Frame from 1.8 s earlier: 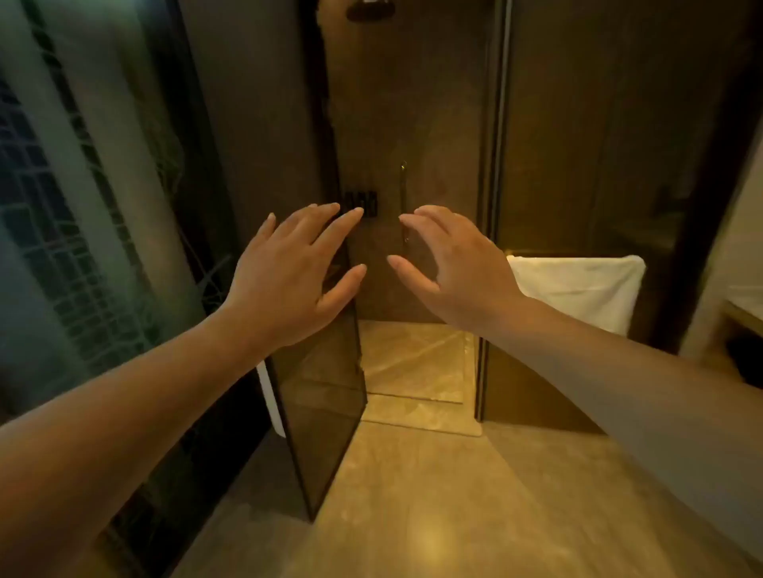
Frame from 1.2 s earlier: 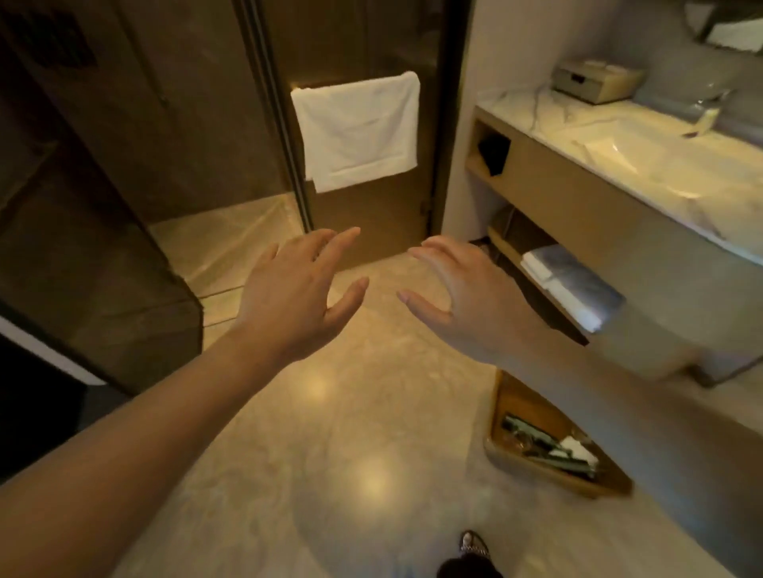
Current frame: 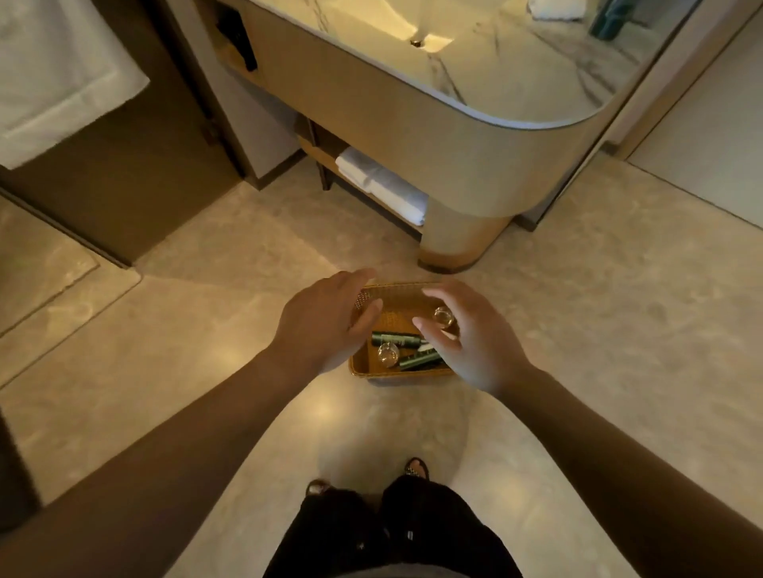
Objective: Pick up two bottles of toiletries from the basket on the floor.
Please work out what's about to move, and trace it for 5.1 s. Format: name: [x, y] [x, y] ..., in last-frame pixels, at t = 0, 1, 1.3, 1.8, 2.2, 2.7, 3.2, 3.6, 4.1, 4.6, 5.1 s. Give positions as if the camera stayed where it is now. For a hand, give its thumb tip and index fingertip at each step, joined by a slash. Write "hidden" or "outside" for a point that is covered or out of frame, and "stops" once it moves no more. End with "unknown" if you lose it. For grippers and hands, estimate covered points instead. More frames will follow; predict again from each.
dark green shampoo pump bottle: [397, 341] [397, 341] [397, 341] [397, 341] [397, 341] [397, 341] [402, 339] [399, 339] [399, 327] [396, 326] [391, 326]
left hand: [380, 299]/[376, 267] [415, 266]/[416, 249] [409, 296]/[411, 280] [414, 325]/[416, 313] [412, 324]/[413, 313] [411, 340]/[412, 328] [413, 342]/[415, 329] [408, 346]/[416, 330] [405, 331]/[405, 313] [402, 330]/[402, 311] [400, 327]/[397, 308]
right hand: [415, 319]/[423, 290] [451, 272]/[458, 263] [441, 301]/[445, 291] [432, 330]/[437, 321] [435, 327]/[438, 318] [432, 339]/[434, 329] [436, 345]/[440, 335] [435, 345]/[440, 335] [432, 348]/[435, 335] [434, 356]/[432, 341] [439, 349]/[430, 334]

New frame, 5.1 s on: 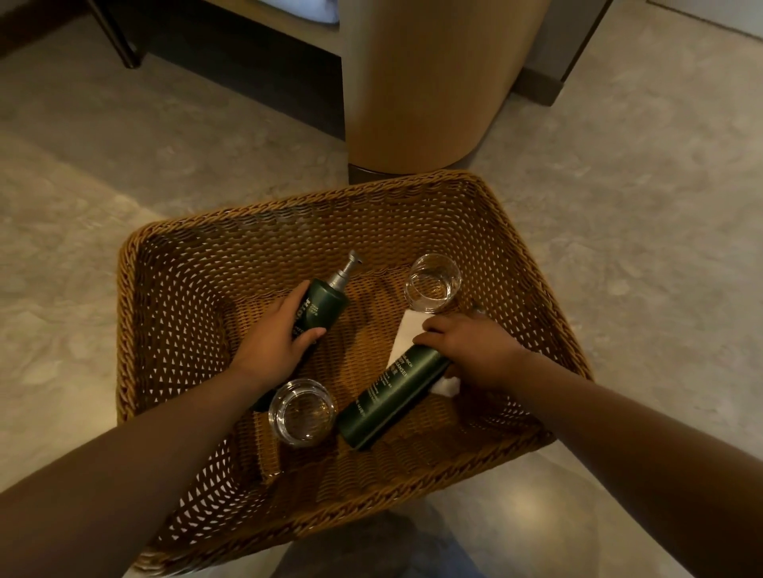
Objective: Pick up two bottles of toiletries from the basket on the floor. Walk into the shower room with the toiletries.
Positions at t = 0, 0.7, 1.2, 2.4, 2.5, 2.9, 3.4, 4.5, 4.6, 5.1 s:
dark green shampoo pump bottle: [304, 328] [331, 302] [312, 306] [316, 304] [320, 305] [311, 298] [284, 298] hidden hidden hidden
dark green body cleanser pump bottle: [396, 391] [394, 377] [393, 375] [411, 342] [409, 341] [410, 337] [380, 302] hidden hidden hidden
left hand: [323, 326]/[308, 275] [346, 299]/[322, 247] [326, 306]/[302, 255] [329, 305]/[303, 254] [333, 307]/[310, 256] [326, 292]/[294, 238] [307, 279]/[267, 210] unknown
right hand: [444, 367]/[410, 331] [414, 325]/[445, 313] [396, 343]/[445, 314] [401, 323]/[431, 273] [401, 320]/[431, 270] [399, 322]/[418, 267] [362, 295]/[372, 222] unknown

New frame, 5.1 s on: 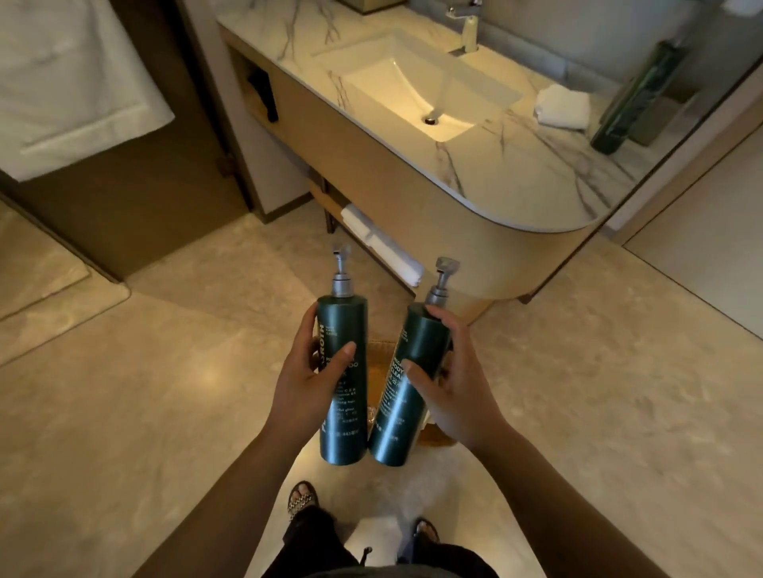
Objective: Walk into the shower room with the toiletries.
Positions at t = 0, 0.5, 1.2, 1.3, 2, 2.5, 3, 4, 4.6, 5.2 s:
dark green shampoo pump bottle: [343, 372] [364, 466] [106, 542] [20, 566] outside outside outside outside outside outside
dark green body cleanser pump bottle: [410, 378] [423, 436] [179, 499] [106, 510] outside outside outside outside outside outside
left hand: [353, 346]/[326, 295] [361, 431]/[320, 388] [114, 498]/[32, 477] [25, 521]/outside outside outside outside outside outside outside
right hand: [401, 366]/[419, 310] [410, 425]/[408, 363] [170, 490]/[124, 444] [97, 503]/[42, 456] outside outside outside outside outside outside

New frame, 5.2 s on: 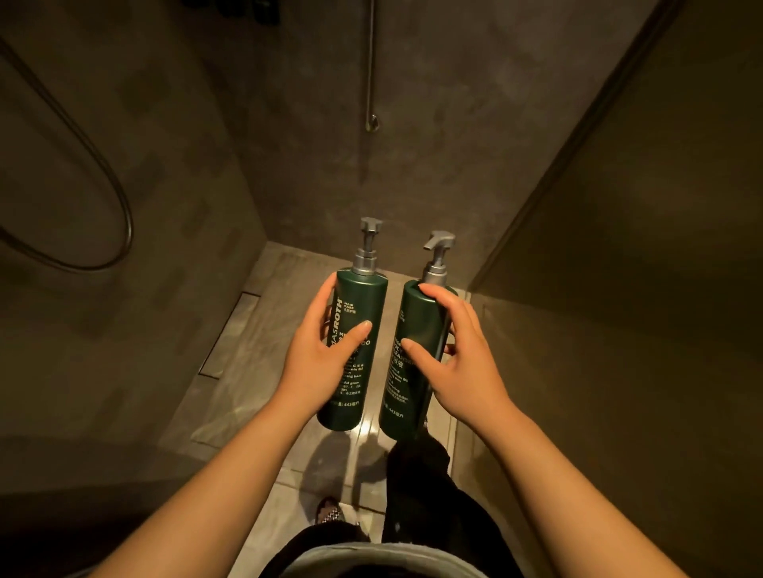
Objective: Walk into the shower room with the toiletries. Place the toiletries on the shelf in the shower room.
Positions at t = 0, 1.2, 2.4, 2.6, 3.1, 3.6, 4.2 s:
dark green shampoo pump bottle: [353, 342] [140, 237] outside outside outside outside hidden
dark green body cleanser pump bottle: [416, 353] [176, 189] outside outside outside outside hidden
left hand: [369, 323]/[338, 269] [130, 220]/[63, 215] outside outside outside unknown
right hand: [401, 342]/[415, 286] [169, 201]/[124, 153] outside outside outside unknown

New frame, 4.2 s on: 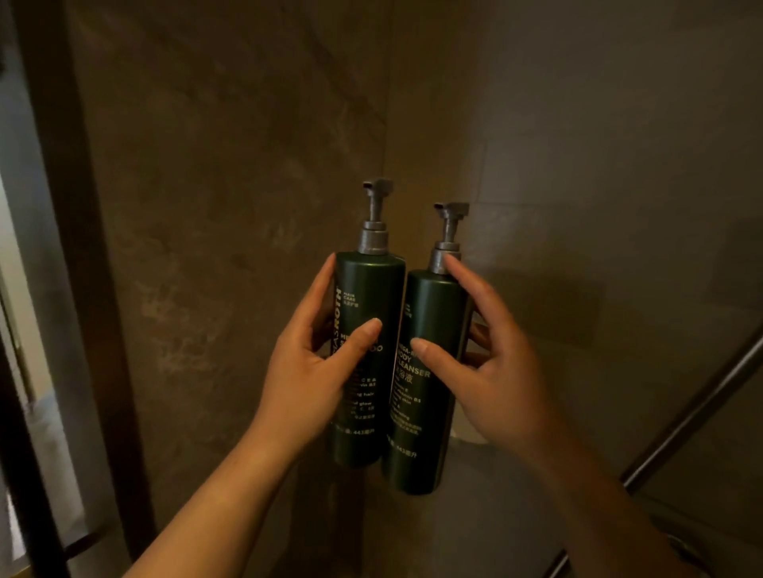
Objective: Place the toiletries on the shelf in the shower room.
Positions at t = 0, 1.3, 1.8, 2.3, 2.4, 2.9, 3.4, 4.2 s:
dark green shampoo pump bottle: [364, 352] [420, 321] [417, 323] [409, 315] [407, 313] [408, 310] [409, 304] [410, 304]
dark green body cleanser pump bottle: [427, 373] [474, 329] [472, 330] [459, 319] [456, 317] stops
left hand: [379, 331]/[338, 248] [435, 312]/[400, 247] [417, 373]/[392, 305] [408, 360]/[388, 305] [411, 362]/[389, 308] [415, 356]/[386, 292] [415, 349]/[390, 298] [413, 348]/[388, 286]
right hand: [415, 347]/[450, 257] [460, 314]/[496, 236] [461, 368]/[508, 303] [448, 354]/[490, 293] [448, 353]/[488, 292] [441, 351]/[486, 293] [440, 355]/[482, 299] [432, 363]/[481, 301]

